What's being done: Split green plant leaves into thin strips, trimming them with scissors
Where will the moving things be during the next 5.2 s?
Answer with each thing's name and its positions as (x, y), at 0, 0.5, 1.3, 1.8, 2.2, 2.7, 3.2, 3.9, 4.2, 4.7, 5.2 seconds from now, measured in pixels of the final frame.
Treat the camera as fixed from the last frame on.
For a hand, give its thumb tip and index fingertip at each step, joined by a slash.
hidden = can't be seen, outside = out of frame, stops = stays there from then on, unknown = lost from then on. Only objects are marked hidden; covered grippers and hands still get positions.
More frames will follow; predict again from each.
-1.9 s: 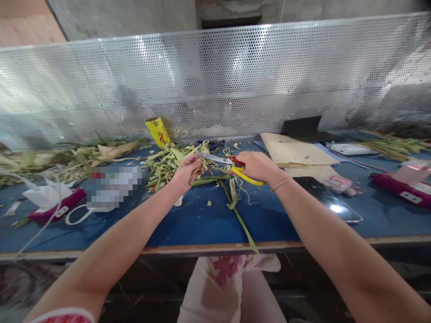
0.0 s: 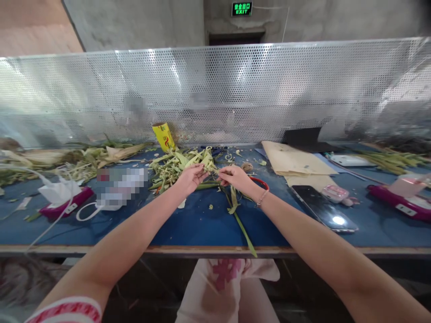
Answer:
broad pale green husk leaf: hidden (203, 165) (203, 165) (203, 165) (203, 165) (209, 168) (198, 159) (197, 168) (194, 168) (193, 165) (202, 158)
left hand: (203, 166)/(203, 165) (205, 167)/(197, 163) (156, 186)/(155, 170) (151, 181)/(157, 172) (175, 169)/(176, 165) (196, 173)/(196, 175) (193, 162)/(189, 160) (188, 160)/(183, 163) (172, 157)/(171, 159) (184, 158)/(182, 158) (197, 156)/(194, 154)
right hand: (219, 175)/(218, 176) (216, 170)/(216, 171) (223, 169)/(220, 174) (222, 171)/(220, 178) (219, 179)/(218, 182) (221, 177)/(219, 177) (221, 180)/(218, 166) (245, 156)/(243, 151) unknown

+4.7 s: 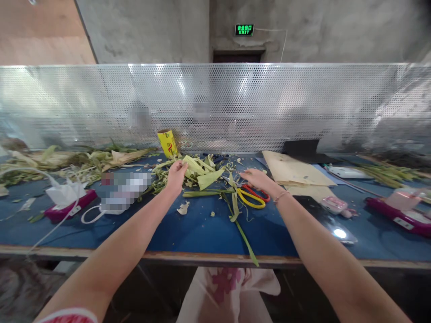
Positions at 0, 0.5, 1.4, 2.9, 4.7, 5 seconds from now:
scissors with red and yellow handles: (246, 193) (246, 193) (248, 193) (258, 162) hidden (255, 173)
broad pale green husk leaf: (201, 172) (209, 172) (210, 179) (209, 175) (213, 178) (212, 178)
left hand: (188, 165)/(186, 164) (202, 164)/(199, 161) (211, 169)/(214, 171) (202, 166)/(200, 166) (215, 175)/(211, 178) unknown
right hand: (240, 176)/(241, 176) (221, 183)/(217, 170) (244, 184)/(250, 189) (256, 171)/(256, 169) unknown

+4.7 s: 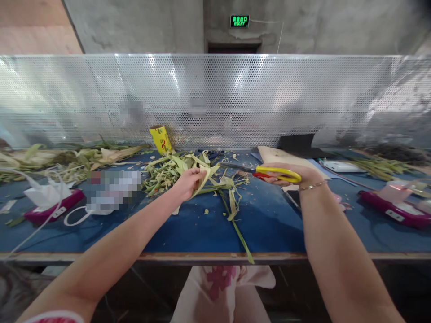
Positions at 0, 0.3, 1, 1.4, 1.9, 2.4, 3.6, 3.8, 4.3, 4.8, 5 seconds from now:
scissors with red and yellow handles: hidden (248, 169) (244, 180) (241, 184) (241, 184) (242, 184) (246, 176) (244, 181) (241, 182) stops

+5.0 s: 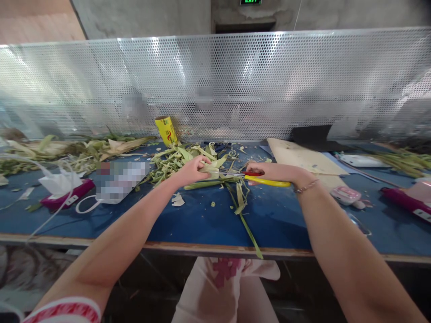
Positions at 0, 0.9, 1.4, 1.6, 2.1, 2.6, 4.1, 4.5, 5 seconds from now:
scissors with red and yellow handles: (248, 177) (253, 175) (250, 176) (251, 176) (251, 175) (249, 177) (261, 172) (270, 184) (270, 184)
whitish husk scrap: (178, 199) (178, 199) (178, 199) (178, 199) (178, 199) (178, 199) (178, 199) (186, 207) (193, 212)
left hand: (210, 176)/(209, 167) (204, 176)/(205, 166) (203, 172)/(203, 162) (203, 171)/(203, 162) (203, 172)/(204, 162) (205, 173)/(206, 164) (208, 166)/(205, 161) (218, 162)/(214, 163) (227, 171)/(224, 166)
right hand: (247, 183)/(251, 179) (252, 183)/(253, 178) (253, 184)/(252, 180) (251, 184)/(251, 179) (251, 184)/(250, 179) (249, 182)/(246, 180) (261, 173)/(269, 176) (230, 163)/(232, 166) (224, 167)/(227, 171)

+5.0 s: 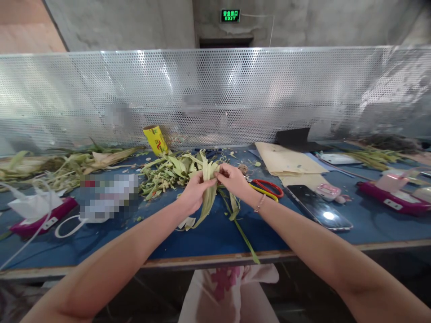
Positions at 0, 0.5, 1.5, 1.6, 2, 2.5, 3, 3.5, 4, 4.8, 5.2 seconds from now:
broad pale green husk leaf: (209, 183) (210, 186) (211, 187) (211, 187) (209, 181) (212, 188) (212, 186) (213, 189) (215, 191) (209, 188) (206, 187)
whitish husk scrap: (187, 223) (187, 232) (194, 235) (194, 235) (194, 235) (194, 235) (194, 235) (194, 235) (194, 235) (187, 226) (189, 227)
left hand: (219, 179)/(216, 173) (214, 175)/(214, 174) (210, 171)/(210, 174) (209, 170)/(209, 175) (202, 167)/(202, 173) (209, 173)/(202, 182) (206, 169)/(204, 174) (214, 175)/(208, 178) (214, 173)/(210, 179) (206, 170)/(205, 180) (203, 168)/(203, 178)
right hand: (216, 174)/(219, 179) (214, 171)/(218, 177) (213, 174)/(218, 178) (214, 173)/(218, 177) (219, 166)/(224, 170) (209, 176)/(213, 177) (214, 173)/(215, 175) (209, 177)/(212, 174) (210, 178)/(214, 173) (212, 175)/(214, 178) (211, 178)/(211, 180)

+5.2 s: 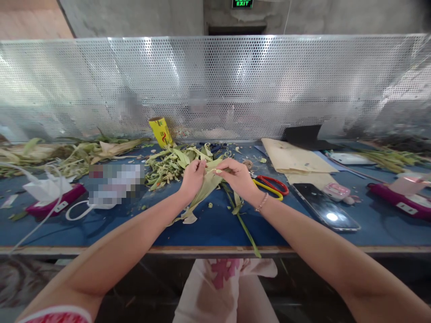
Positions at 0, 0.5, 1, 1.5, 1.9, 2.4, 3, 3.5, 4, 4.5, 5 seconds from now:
broad pale green husk leaf: (209, 180) (207, 177) (206, 175) (211, 171) (212, 172) (212, 174) (215, 173) (217, 173) (219, 171) (223, 171) (220, 171)
left hand: (207, 161)/(207, 170) (202, 158)/(203, 168) (203, 157)/(203, 165) (217, 168)/(216, 173) (211, 165)/(212, 171) (212, 165)/(210, 174) (213, 162)/(212, 175) (214, 163)/(209, 174) (221, 169)/(217, 173) (215, 166)/(213, 171) (213, 164)/(210, 170)
right hand: (216, 171)/(215, 173) (212, 173)/(217, 162) (214, 171)/(219, 162) (214, 169)/(219, 165) (216, 169)/(218, 170) (215, 170)/(218, 174) (213, 170)/(213, 170) (218, 168)/(218, 169) (213, 171)/(211, 170) (217, 164)/(215, 165) (220, 164)/(222, 166)

